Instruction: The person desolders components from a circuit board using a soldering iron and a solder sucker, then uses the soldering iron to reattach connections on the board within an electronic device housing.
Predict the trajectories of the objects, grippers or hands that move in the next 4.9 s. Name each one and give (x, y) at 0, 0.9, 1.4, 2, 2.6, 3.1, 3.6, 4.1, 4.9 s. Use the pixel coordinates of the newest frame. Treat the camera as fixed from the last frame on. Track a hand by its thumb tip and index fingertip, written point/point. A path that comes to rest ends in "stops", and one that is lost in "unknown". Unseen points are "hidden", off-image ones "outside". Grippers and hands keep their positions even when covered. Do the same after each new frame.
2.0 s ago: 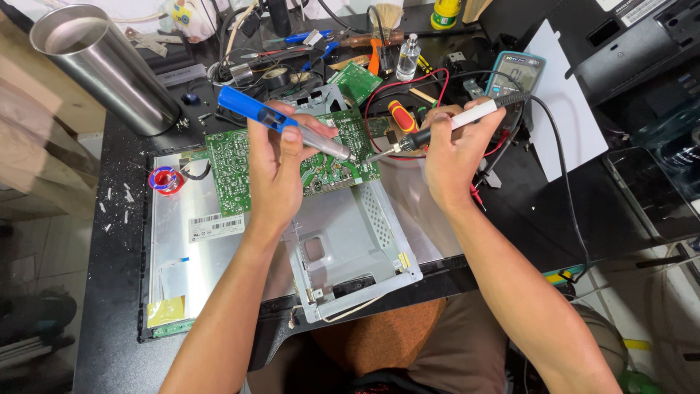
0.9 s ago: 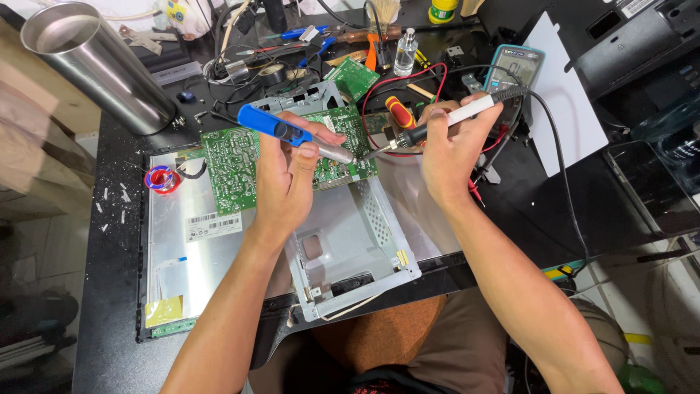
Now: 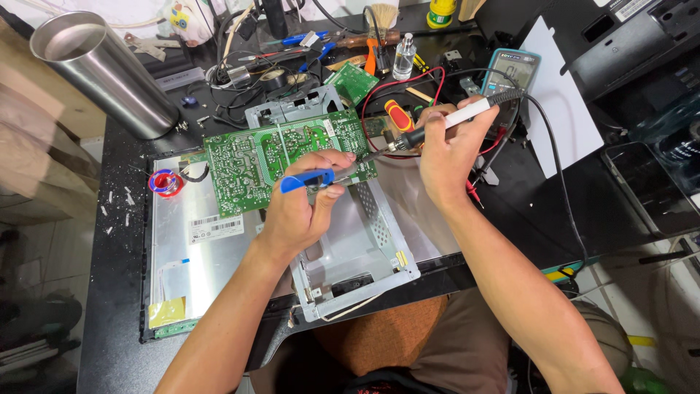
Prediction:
blue and silver solder sucker: (323, 177) (296, 154) (221, 90) (231, 93) (82, 131) (57, 126) (256, 108) (262, 120) (246, 116)
soldering iron with white handle: (442, 125) (454, 114) (451, 104) (441, 100) (472, 97) (440, 63) (391, 77) (393, 87) (384, 91)
left hand: (345, 186)/(331, 168) (327, 160)/(314, 144) (153, 70)/(208, 56) (128, 62)/(216, 99) (23, 122)/(81, 138) (9, 112)/(47, 117) (235, 94)/(253, 89) (244, 106)/(270, 101) (239, 112)/(248, 91)
right hand: (435, 116)/(461, 105) (455, 101)/(478, 97) (457, 94)/(489, 72) (436, 98)/(482, 64) (477, 108)/(501, 77) (431, 72)/(447, 37) (393, 79)/(397, 43) (393, 82)/(394, 50) (386, 83)/(386, 49)

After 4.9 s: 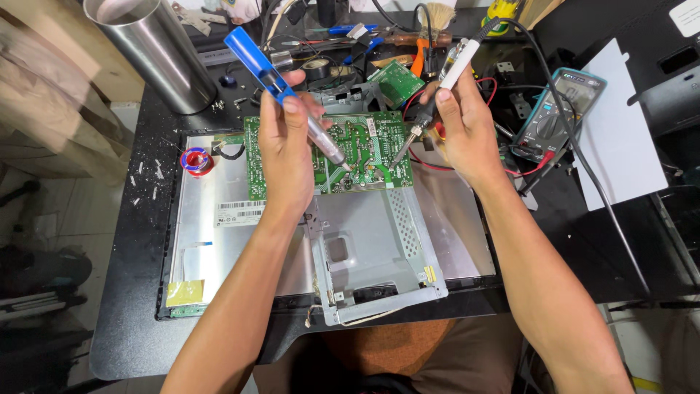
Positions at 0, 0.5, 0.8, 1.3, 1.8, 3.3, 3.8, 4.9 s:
blue and silver solder sucker: (293, 104) (304, 124) (308, 144) (345, 191) (388, 239) (420, 245) (364, 206) (149, 85)
soldering iron with white handle: (437, 95) (440, 96) (441, 97) (444, 96) (445, 94) (446, 93) (449, 89) (479, 85)
left hand: (287, 100)/(297, 78) (309, 129)/(309, 109) (315, 150)/(314, 127) (360, 202)/(348, 177) (381, 242)/(397, 244) (402, 248)/(434, 259) (388, 214)/(395, 201) (21, 60)/(135, 94)
right hand: (443, 87)/(447, 51) (440, 90)/(453, 44) (441, 91)/(449, 48) (445, 90)/(456, 46) (446, 90)/(457, 49) (446, 90)/(457, 47) (447, 89)/(459, 45) (484, 78)/(487, 56)

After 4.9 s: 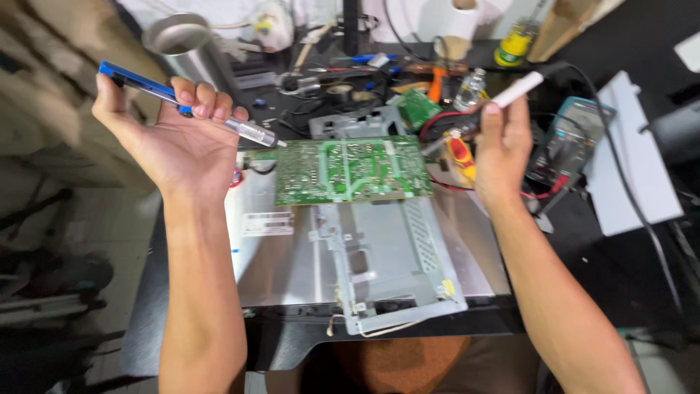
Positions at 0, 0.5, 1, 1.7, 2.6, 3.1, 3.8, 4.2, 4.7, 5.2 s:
blue and silver solder sucker: (192, 107) (64, 151) (292, 159) (290, 152) (288, 153) (291, 153) (254, 118) (293, 127) (294, 129) (301, 133)
soldering iron with white handle: (487, 109) (485, 118) (484, 107) (499, 117) (492, 102) (481, 109) (467, 113) stops
left hand: (91, 86)/(180, 115) (38, 141)/(64, 138) (350, 193)/(326, 138) (350, 203)/(332, 122) (347, 193)/(322, 121) (347, 190)/(324, 126) (278, 115)/(265, 107) (301, 129)/(294, 112) (300, 133)/(295, 117) (307, 134)/(302, 121)
right hand: (492, 104)/(494, 84) (502, 111)/(482, 114) (493, 105)/(501, 98) (514, 103)/(496, 110) (486, 109)/(508, 96) (482, 117)/(501, 82) (464, 121)/(490, 85) (464, 123)/(488, 84) stops

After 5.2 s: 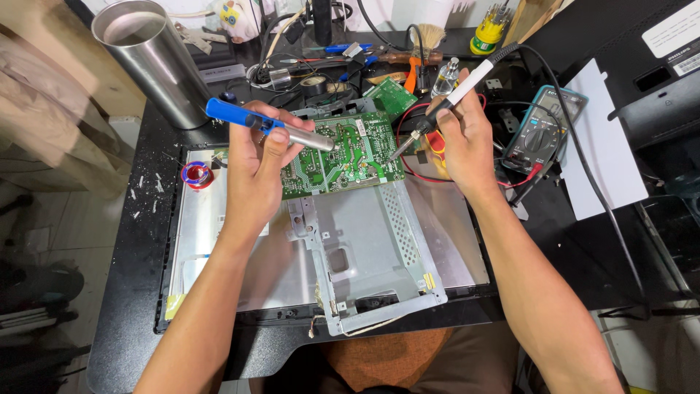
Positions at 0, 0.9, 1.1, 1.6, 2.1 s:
blue and silver solder sucker: (273, 127) (279, 127) (281, 128) (279, 128) (256, 129)
left hand: (279, 127)/(275, 114) (291, 133)/(285, 115) (293, 133)/(287, 115) (290, 132)/(284, 114) (258, 124)/(257, 106)

